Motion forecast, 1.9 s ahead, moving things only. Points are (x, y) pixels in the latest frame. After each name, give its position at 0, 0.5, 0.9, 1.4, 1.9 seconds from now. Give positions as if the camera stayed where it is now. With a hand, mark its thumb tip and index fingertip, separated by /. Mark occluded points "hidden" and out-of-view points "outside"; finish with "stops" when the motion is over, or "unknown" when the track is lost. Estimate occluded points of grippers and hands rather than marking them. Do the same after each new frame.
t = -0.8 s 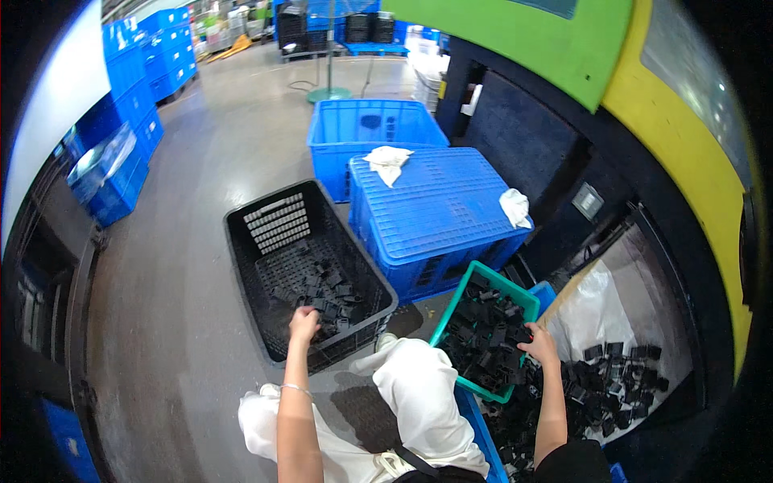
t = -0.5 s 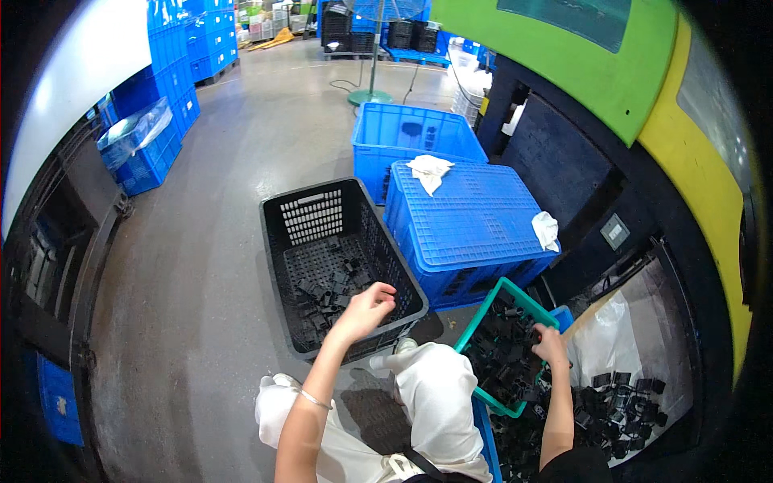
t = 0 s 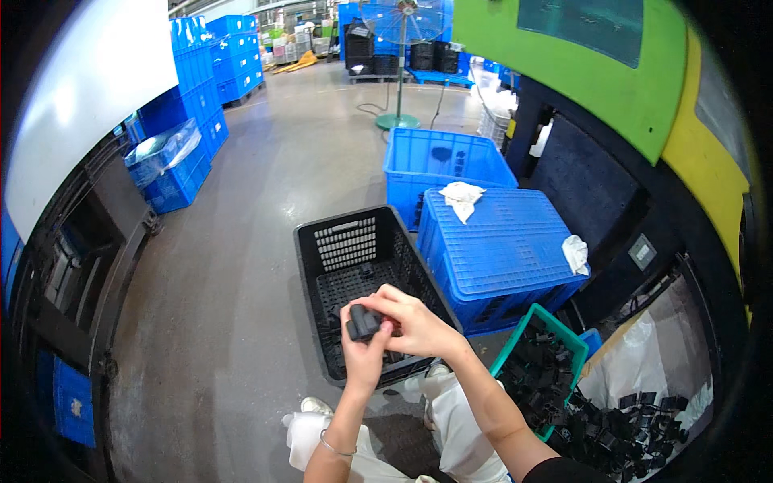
black plastic part: (364, 322) (350, 351) (361, 357) stops
small trimming knife: hidden (381, 336) (376, 351) stops
left hand: (390, 325)/(369, 304) (359, 351)/(348, 332) (371, 355)/(361, 335) (371, 357)/(365, 341) (373, 357)/(366, 340)
right hand: (378, 336)/(356, 301) (377, 347)/(365, 329) (374, 358)/(379, 349) (371, 361)/(380, 355) (377, 362)/(383, 355)

